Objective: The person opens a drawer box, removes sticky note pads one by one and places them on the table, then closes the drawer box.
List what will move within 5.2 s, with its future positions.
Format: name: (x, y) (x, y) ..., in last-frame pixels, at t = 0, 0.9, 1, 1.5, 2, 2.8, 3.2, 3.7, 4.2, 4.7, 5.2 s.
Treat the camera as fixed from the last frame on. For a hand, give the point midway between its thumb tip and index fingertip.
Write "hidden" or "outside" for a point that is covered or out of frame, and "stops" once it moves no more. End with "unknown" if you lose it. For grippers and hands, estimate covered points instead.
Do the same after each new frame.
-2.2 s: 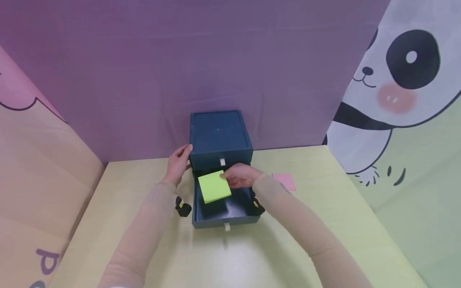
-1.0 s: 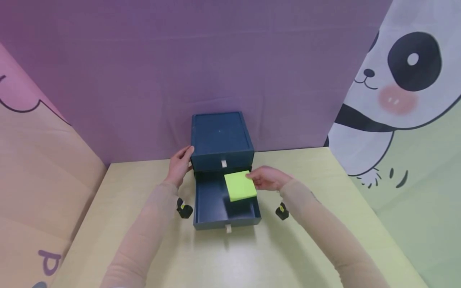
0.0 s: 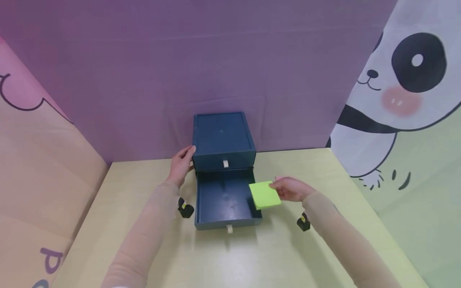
lime green sticky note pad: (264, 194) (284, 200) (286, 201) (293, 205) (295, 208) (292, 208) (293, 208) (292, 208) (289, 208) (293, 207) (293, 207)
right hand: (269, 187) (287, 194) (289, 196) (298, 202) (304, 203) (302, 203) (302, 203) (299, 203) (297, 202) (283, 187) (251, 198)

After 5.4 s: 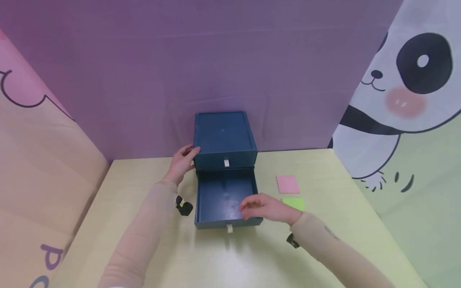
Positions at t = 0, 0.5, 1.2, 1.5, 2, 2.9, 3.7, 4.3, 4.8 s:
right hand: (242, 212) (231, 247) (226, 241) (225, 237) (226, 235) (226, 235) (227, 233) (229, 230) (229, 227)

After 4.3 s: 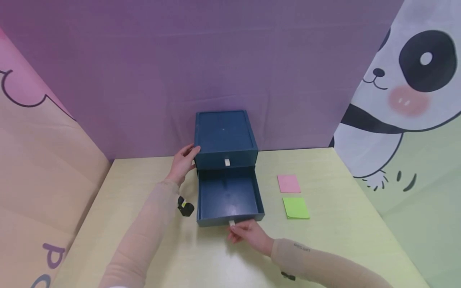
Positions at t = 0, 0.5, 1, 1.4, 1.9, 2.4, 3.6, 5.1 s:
dark blue drawer with white tab: (230, 201) (230, 199) (230, 196) (229, 195) (229, 195) (229, 193) (228, 189) (228, 184)
right hand: (230, 230) (230, 227) (230, 220) (229, 219) (228, 218) (227, 215) (227, 206) (227, 196)

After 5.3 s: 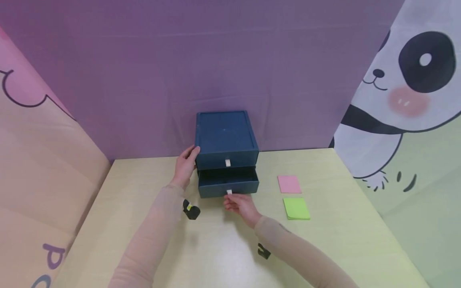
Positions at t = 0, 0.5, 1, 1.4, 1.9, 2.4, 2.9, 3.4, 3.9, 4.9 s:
right hand: (227, 196) (227, 193) (226, 191) (226, 189) (225, 187) (225, 186) (225, 184) stops

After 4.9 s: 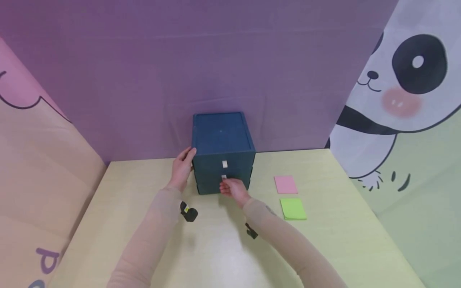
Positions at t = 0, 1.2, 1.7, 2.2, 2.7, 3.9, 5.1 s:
right hand: (222, 182) (225, 195) (225, 190) (224, 191) (225, 193) stops

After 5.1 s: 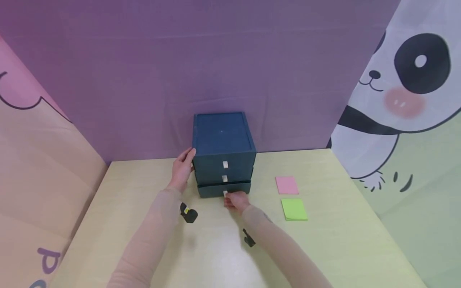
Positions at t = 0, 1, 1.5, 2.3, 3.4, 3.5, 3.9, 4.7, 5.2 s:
right hand: (226, 196) (227, 198) (227, 201) (227, 203) (228, 205) (228, 205) (228, 206) stops

